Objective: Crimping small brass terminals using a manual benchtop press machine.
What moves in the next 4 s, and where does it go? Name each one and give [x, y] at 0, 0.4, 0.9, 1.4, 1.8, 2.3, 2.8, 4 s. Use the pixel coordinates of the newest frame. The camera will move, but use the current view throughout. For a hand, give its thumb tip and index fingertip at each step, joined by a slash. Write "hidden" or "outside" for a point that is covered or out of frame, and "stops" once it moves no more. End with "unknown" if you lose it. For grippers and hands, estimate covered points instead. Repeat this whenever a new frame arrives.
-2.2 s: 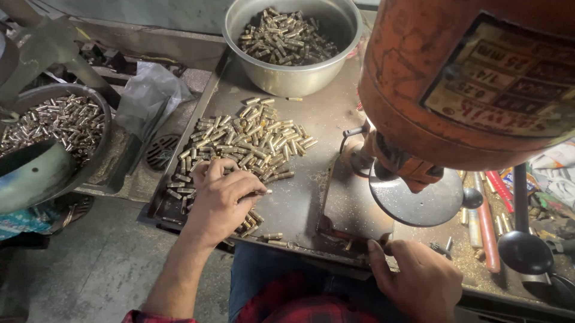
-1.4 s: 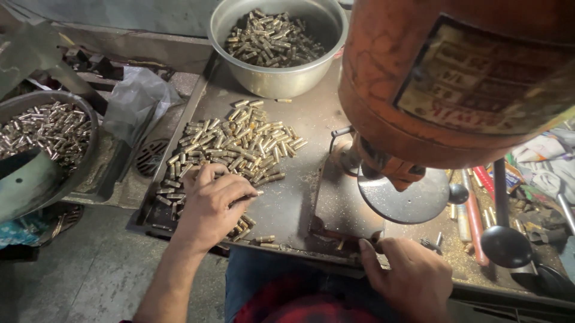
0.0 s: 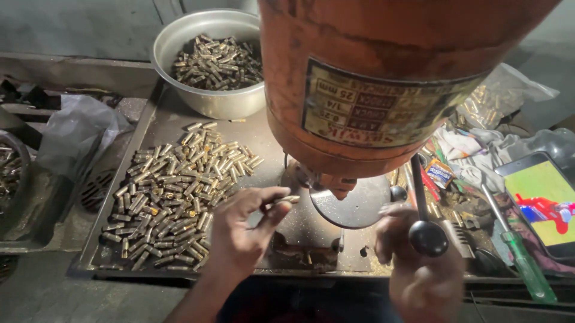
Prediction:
press lever with black ball knob: [426, 228] [422, 227] [399, 213] [398, 208] [430, 223] [427, 224] [424, 231] [395, 207]
small brass terminal: [289, 199] [312, 196] [309, 199] [312, 199] hidden hidden hidden hidden
small brass terminal: hidden hidden hidden hidden hidden hidden [298, 200] [310, 200]
left hand: [287, 207]/[284, 192] [309, 200]/[305, 190] [308, 206]/[304, 193] [308, 206]/[305, 192] [237, 177]/[241, 175] [240, 202]/[237, 206] [290, 195]/[298, 195] [306, 205]/[302, 192]
right hand: [442, 240]/[398, 214] [460, 229]/[391, 174] [398, 226]/[396, 174] [386, 214]/[384, 177] [485, 241]/[377, 197] [476, 243]/[374, 196] [476, 253]/[361, 195] [383, 222]/[385, 182]

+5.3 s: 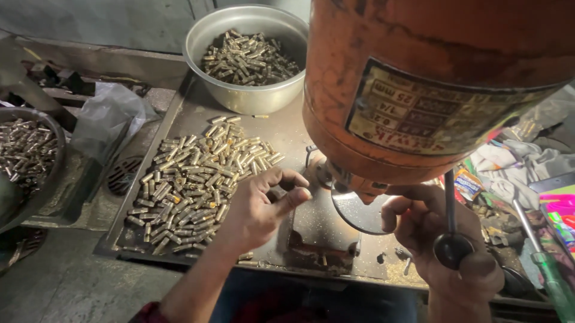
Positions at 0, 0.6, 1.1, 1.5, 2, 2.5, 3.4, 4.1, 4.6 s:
press lever with black ball knob: [452, 239] [435, 226] [425, 206] [454, 233] [447, 230] [455, 236] [424, 215] [451, 231] [452, 233]
left hand: [308, 195]/[304, 188] [332, 200]/[329, 186] [333, 201]/[329, 189] [288, 174]/[287, 172] [253, 188]/[250, 185] [319, 190]/[328, 186] [332, 199]/[329, 185] [259, 159]/[257, 164] [258, 172]/[254, 162]
right hand: [490, 260]/[399, 192] [438, 238]/[415, 168] [417, 217]/[425, 159] [484, 246]/[412, 179] [465, 233]/[406, 180] [484, 227]/[403, 179] [421, 223]/[425, 165] [486, 239]/[417, 169] [480, 242]/[414, 171]

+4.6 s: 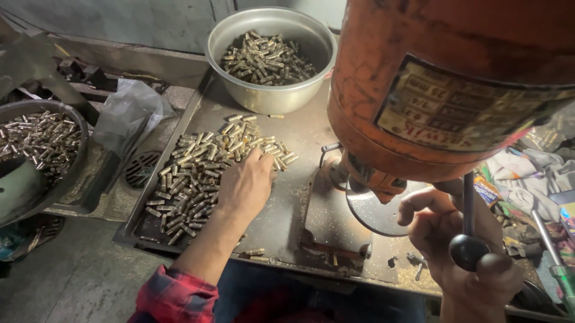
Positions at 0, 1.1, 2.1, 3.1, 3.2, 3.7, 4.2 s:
press lever with black ball knob: [468, 240] [443, 227] [472, 231] [484, 228] [488, 228] [470, 245] [450, 244]
small brass terminal: hidden hidden hidden [279, 209] [282, 206] [332, 199] [343, 197]
left hand: [271, 170]/[268, 160] [344, 202]/[343, 186] [281, 195]/[282, 191] [277, 205]/[278, 201] [281, 209]/[281, 199] [325, 207]/[323, 193] [338, 201]/[335, 188]
right hand: [498, 250]/[430, 176] [439, 232]/[440, 169] [500, 239]/[432, 175] [553, 263]/[434, 189] [545, 262]/[435, 194] [517, 258]/[443, 166] [469, 254]/[440, 175]

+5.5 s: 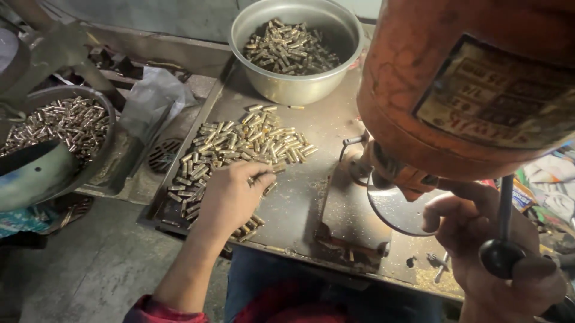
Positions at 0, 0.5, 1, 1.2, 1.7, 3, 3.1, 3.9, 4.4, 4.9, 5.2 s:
press lever with black ball knob: [502, 246] [496, 244] [495, 241] [488, 236] [470, 207] [491, 243] [496, 245] [476, 226] [494, 239] [511, 246] [504, 245]
left hand: [274, 176]/[268, 167] [289, 190]/[283, 188] [364, 190]/[363, 177] [369, 194]/[366, 177] [370, 195]/[366, 181] [272, 184]/[269, 182] [279, 189]/[273, 186] [367, 191]/[364, 179] [367, 192]/[367, 178] [291, 159]/[292, 157] [272, 167]/[276, 172]
right hand: [547, 256]/[450, 184] [556, 263]/[445, 183] [559, 267]/[439, 182] [511, 246]/[464, 176] [464, 218]/[474, 166] [524, 262]/[452, 177] [516, 259]/[444, 184] [483, 238]/[455, 181] [497, 240]/[456, 169] outside/[461, 167] [564, 273]/[458, 170]

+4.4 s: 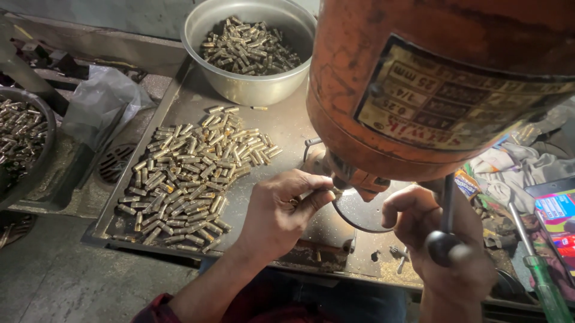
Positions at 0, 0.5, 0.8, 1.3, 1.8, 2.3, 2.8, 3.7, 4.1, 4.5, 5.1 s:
press lever with black ball knob: [446, 235] [460, 241] [454, 240] [457, 240] [450, 231] [424, 205] [451, 226] [442, 229] [444, 231] [432, 224] [432, 222]
small brass terminal: hidden hidden hidden hidden hidden hidden hidden hidden [323, 182] [333, 187] [333, 187]
left hand: [330, 196]/[329, 182] [254, 165]/[255, 163] [236, 174]/[240, 179] [290, 186]/[287, 180] [329, 191]/[326, 178] [331, 192]/[327, 180] [291, 169]/[293, 161] [286, 175]/[291, 164] [318, 188]/[319, 173] [328, 192]/[326, 178] [327, 191]/[326, 178]
right hand: [447, 237]/[410, 169] [519, 272]/[415, 166] [504, 265]/[412, 170] [528, 283]/[400, 178] [474, 246]/[424, 162] [409, 217]/[415, 167] [490, 245]/[405, 173] [468, 237]/[402, 178] [466, 235]/[409, 168] [436, 232]/[420, 167] [433, 227]/[419, 164]

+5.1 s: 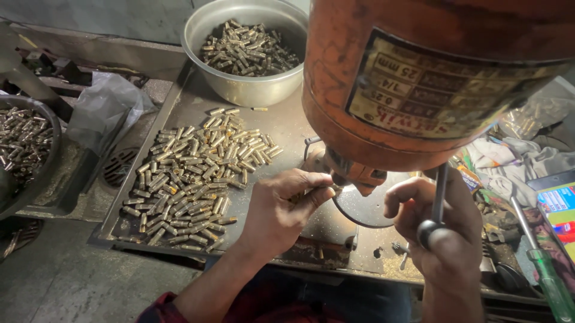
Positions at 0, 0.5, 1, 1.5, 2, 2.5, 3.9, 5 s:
press lever with black ball knob: [435, 223] [449, 228] [446, 227] [451, 233] [431, 215] [443, 232] [453, 231] [434, 213]
small brass terminal: hidden hidden hidden [322, 186] [337, 190] [336, 191] hidden hidden
left hand: [329, 193]/[328, 180] [250, 157]/[252, 160] [239, 186]/[242, 190] [316, 193]/[316, 178] [331, 193]/[329, 179] [331, 196]/[330, 183] [280, 158]/[284, 159] [330, 195]/[327, 184]
right hand: [436, 227]/[421, 163] [479, 235]/[416, 162] [478, 231]/[413, 168] [476, 234]/[410, 169] [432, 228]/[427, 164] [474, 244]/[420, 161] [488, 236]/[423, 161] [432, 235]/[427, 165]

